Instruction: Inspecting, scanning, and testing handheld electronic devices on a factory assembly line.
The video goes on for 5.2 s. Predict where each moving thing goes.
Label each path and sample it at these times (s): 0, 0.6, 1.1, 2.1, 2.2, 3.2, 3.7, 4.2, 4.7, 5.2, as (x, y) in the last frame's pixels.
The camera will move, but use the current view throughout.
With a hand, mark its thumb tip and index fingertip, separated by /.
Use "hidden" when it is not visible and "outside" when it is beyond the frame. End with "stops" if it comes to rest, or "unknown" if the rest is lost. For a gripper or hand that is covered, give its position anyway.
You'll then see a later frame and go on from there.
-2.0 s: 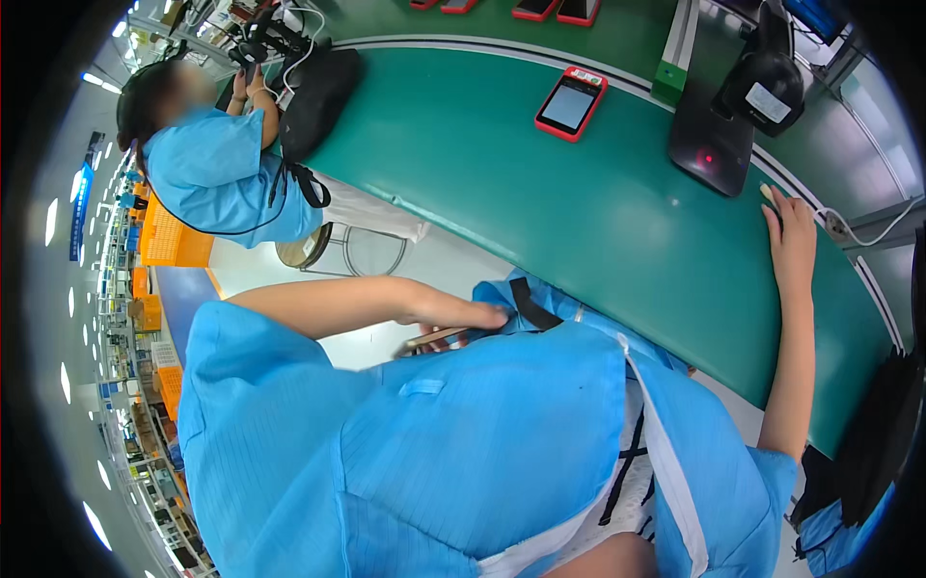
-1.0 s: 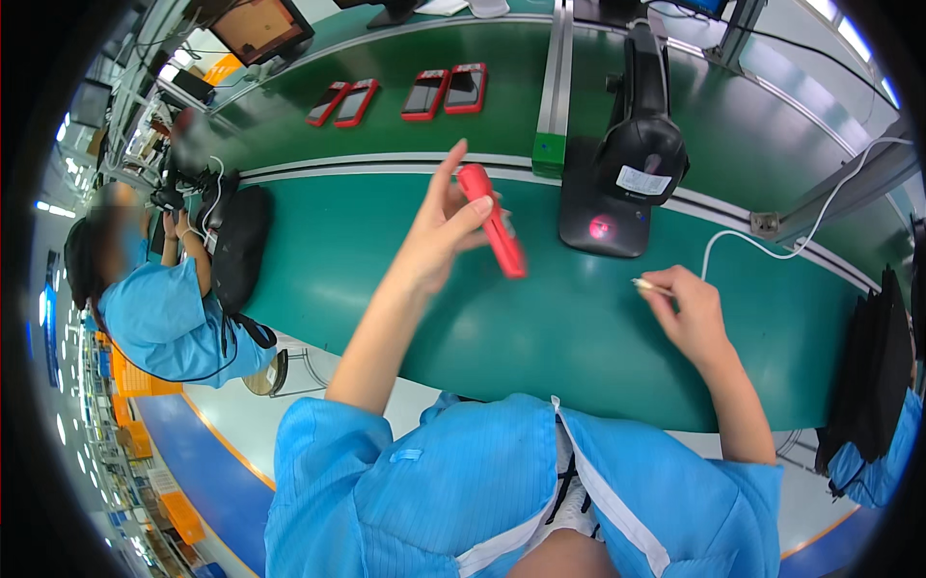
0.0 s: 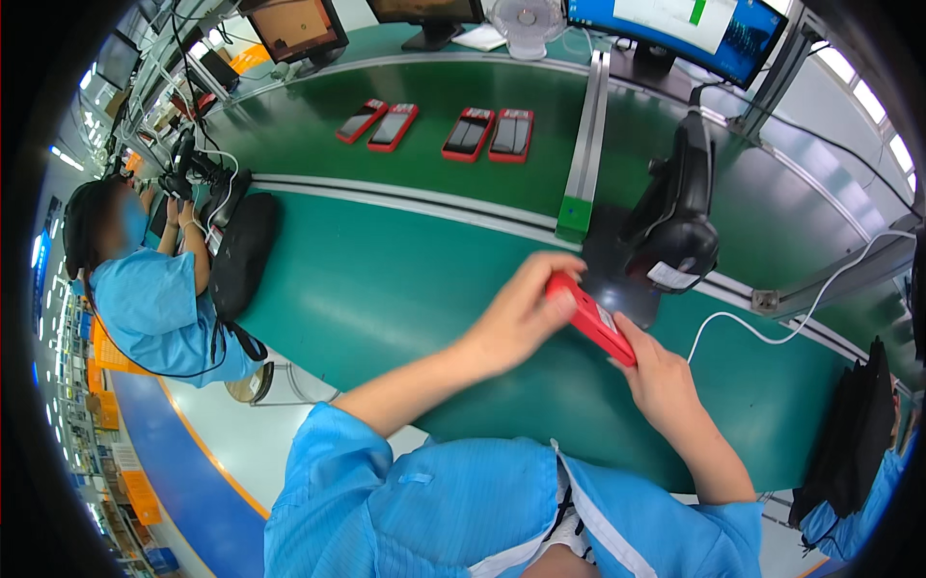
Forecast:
red handheld terminal: (592, 318) (613, 299) (567, 384) (596, 379) (611, 371) hidden hidden hidden hidden (758, 224)
red handheld terminal: (511, 134) (525, 134) (521, 149) (492, 251) (490, 251) (531, 267) (548, 297) (558, 306) (617, 293) (603, 312)
white USB cable: (760, 335) (771, 316) (755, 346) (760, 348) (766, 347) (723, 296) (741, 325) (744, 334) (775, 316) (774, 325)
left hand: (573, 298)/(564, 259) (541, 156)/(522, 112) (512, 146)/(521, 142) (473, 242)/(494, 226) (473, 242)/(492, 225) (516, 251)/(516, 237) (536, 281)/(528, 261) (560, 297)/(533, 276) (550, 182)/(532, 145) (539, 161)/(532, 114)
right hand: (622, 365)/(627, 316) (648, 335)/(647, 299) (600, 402)/(589, 382) (624, 394)/(619, 392) (641, 387)/(636, 387) (591, 349)/(594, 325) (593, 354)/(603, 334) (605, 355)/(615, 327) (657, 330)/(652, 285) (648, 345)/(645, 302)

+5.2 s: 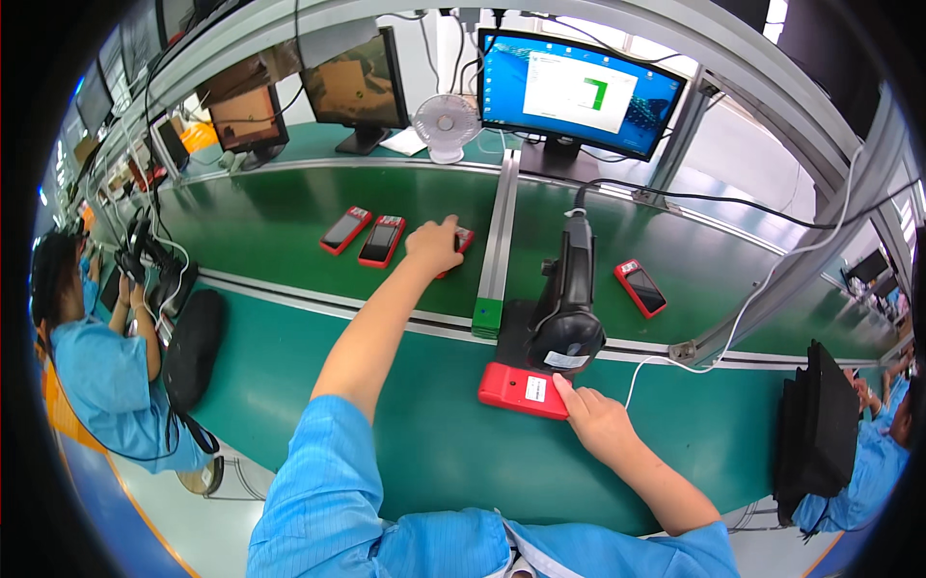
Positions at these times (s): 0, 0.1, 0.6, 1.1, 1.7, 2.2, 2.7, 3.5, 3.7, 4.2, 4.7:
red handheld terminal: (525, 392) (522, 385) (524, 400) (516, 426) (617, 360) (615, 292) (543, 381) (626, 353) (635, 294) (625, 298) (618, 298)
red handheld terminal: (456, 246) (446, 243) (438, 351) (442, 361) (442, 371) (447, 375) (425, 365) (416, 359) (416, 360) (412, 358) (434, 365)
white USB cable: (690, 368) (692, 367) (684, 372) (682, 380) (732, 375) (734, 345) (688, 354) (727, 350) (731, 344) (730, 344) (717, 350)
left hand: (458, 261)/(450, 216) (455, 251)/(439, 211) (389, 331)/(434, 326) (404, 347)/(427, 332) (409, 347)/(433, 339) (417, 354)/(437, 338) (429, 353)/(431, 329) (398, 342)/(418, 329) (405, 342)/(423, 328) (401, 342)/(420, 330) (408, 350)/(419, 335)
right hand: (573, 413)/(562, 377) (574, 407)/(564, 372) (551, 425)/(546, 401) (545, 444)/(548, 431) (637, 376)/(631, 384) (631, 304)/(627, 318) (589, 402)/(575, 370) (635, 351)/(626, 357) (646, 306)/(646, 322) (627, 308)/(628, 324) (628, 310)/(628, 331)

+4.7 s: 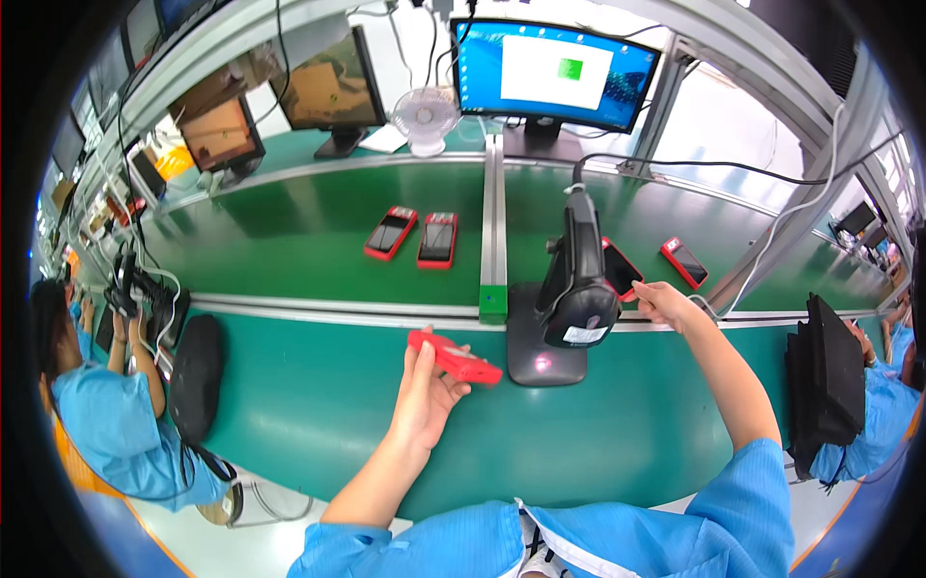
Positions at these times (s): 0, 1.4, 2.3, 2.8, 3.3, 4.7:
red handheld terminal: (621, 270) hidden (654, 267) stops
red handheld terminal: (456, 357) (522, 360) (524, 452) (531, 433) (595, 379) hidden
red handheld terminal: (437, 240) (437, 240) (460, 236) (418, 334) (424, 355) (483, 387)
white USB cable: (725, 314) (695, 339) (696, 365) (697, 362) (726, 342) (674, 342)
left hand: (421, 344)/(430, 328) (457, 274)/(454, 257) (467, 245)/(460, 196) (375, 317)/(405, 294) (385, 337)/(424, 331) (487, 381)/(462, 357)
right hand: (633, 281)/(635, 302) (576, 383)/(559, 342) (557, 453)/(548, 443) (558, 445)/(556, 439) (629, 390)/(629, 400) (554, 409)/(553, 380)

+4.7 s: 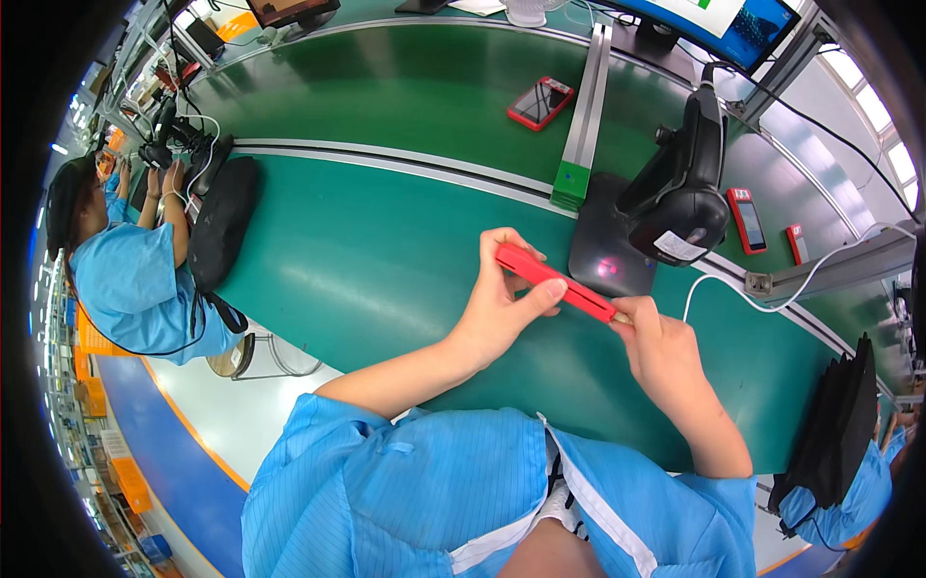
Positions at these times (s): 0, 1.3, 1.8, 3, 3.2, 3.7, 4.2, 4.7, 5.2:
red handheld terminal: (556, 282) (572, 334) (575, 330) (614, 271) (595, 298) (605, 294) stops
red handheld terminal: (540, 103) (513, 233) (492, 235) (488, 229) (492, 229) (206, 479) (187, 527) (258, 320) (468, 206)
white USB cable: (757, 306) (752, 319) (756, 323) (774, 297) (762, 296) (751, 293) (758, 302) (760, 304) (751, 299)
left hand: (554, 276)/(531, 241) (461, 210)/(518, 199) (451, 197)/(500, 208) (442, 196)/(478, 196) (445, 197)/(481, 198) (246, 448)/(393, 194) (283, 556)/(395, 555) (259, 303)/(351, 175) (421, 179)/(467, 176)
right hand: (612, 330)/(623, 297) (602, 355)/(602, 350) (611, 346)/(610, 353) (640, 307)/(645, 275) (624, 324)/(630, 299) (645, 316)/(638, 295) stops

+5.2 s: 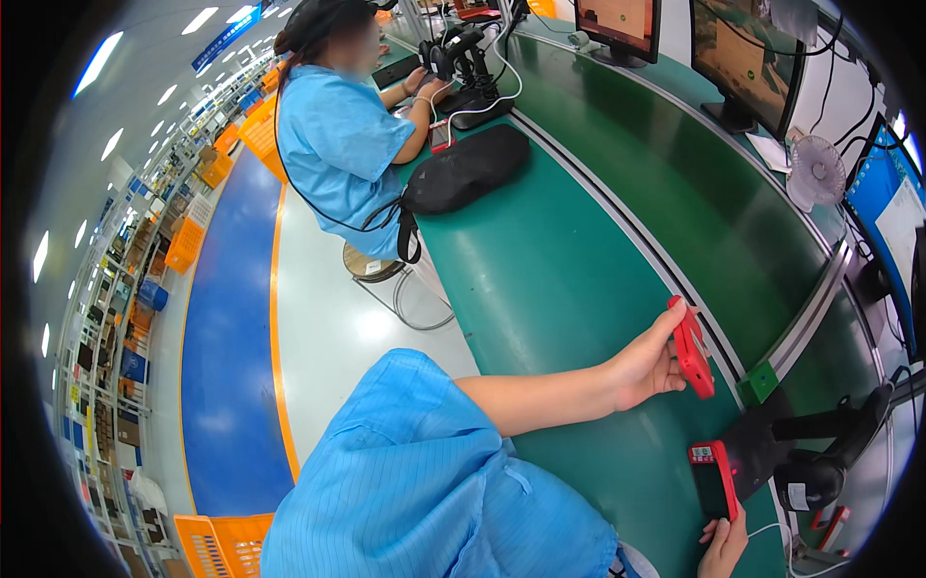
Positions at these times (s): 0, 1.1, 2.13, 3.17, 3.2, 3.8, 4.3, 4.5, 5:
red handheld terminal: (715, 480) (832, 466) hidden hidden hidden hidden hidden hidden hidden
red handheld terminal: (692, 348) (682, 385) (716, 416) (718, 423) (718, 423) (715, 435) stops
white USB cable: (789, 555) outside (807, 530) (809, 533) (809, 533) (800, 539) (775, 508) stops
left hand: (673, 296)/(697, 315) (680, 337)/(697, 353) (723, 379)/(709, 389) (723, 401)/(712, 393) (723, 405)/(713, 392) (719, 435)/(717, 396) (722, 428)/(713, 400) stops
right hand: (724, 517)/(728, 496) (829, 468)/(814, 484) (719, 484)/(732, 470) (725, 486)/(740, 473) (724, 487)/(740, 474) (718, 489)/(734, 464) (715, 490)/(732, 479) (714, 490)/(732, 476) (715, 490)/(732, 471)

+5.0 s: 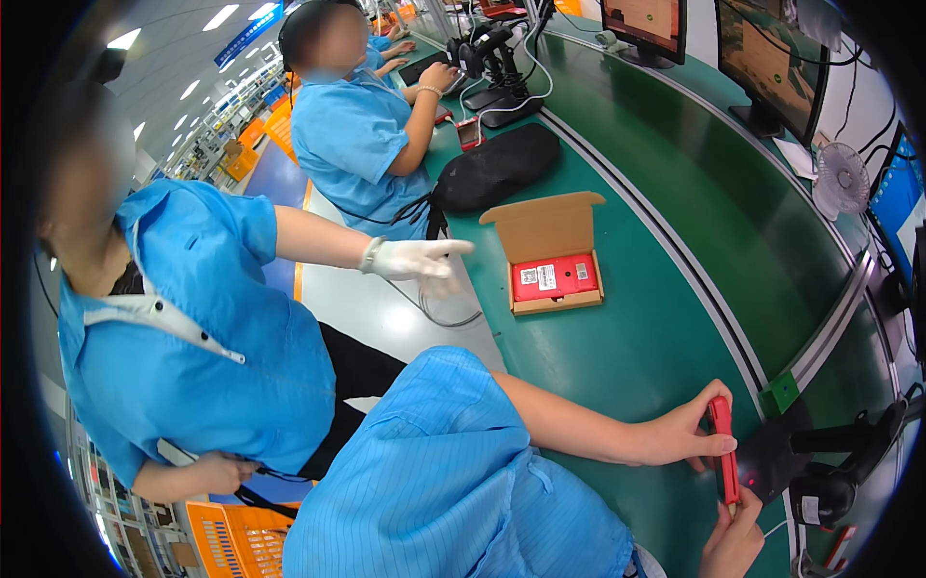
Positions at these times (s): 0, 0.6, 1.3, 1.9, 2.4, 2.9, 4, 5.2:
red handheld terminal: (725, 451) (727, 491) (750, 480) (685, 516) (686, 512) (685, 512) (832, 476) hidden
red handheld terminal: (554, 277) (554, 277) (554, 277) (582, 285) (582, 285) (582, 270) (583, 281) (631, 370)
small open cardboard box: (551, 262) (551, 262) (551, 262) (561, 260) (556, 257) (555, 254) (569, 260) (627, 378)
white USB cable: (778, 527) (790, 575) (802, 576) hidden hidden hidden hidden outside
left hand: (732, 443)/(725, 415) (705, 513)/(750, 444) (568, 291)/(578, 275) (553, 284)/(583, 258) (551, 280)/(578, 256) (552, 280)/(580, 262) (552, 310)/(545, 294) (627, 372)/(644, 316)
right hand: (722, 506)/(740, 488) (721, 518)/(747, 484) (753, 521)/(778, 485) (686, 552)/(685, 544) (686, 548)/(684, 544) (685, 548)/(683, 546) (824, 516)/(803, 535) (642, 449)/(692, 360)

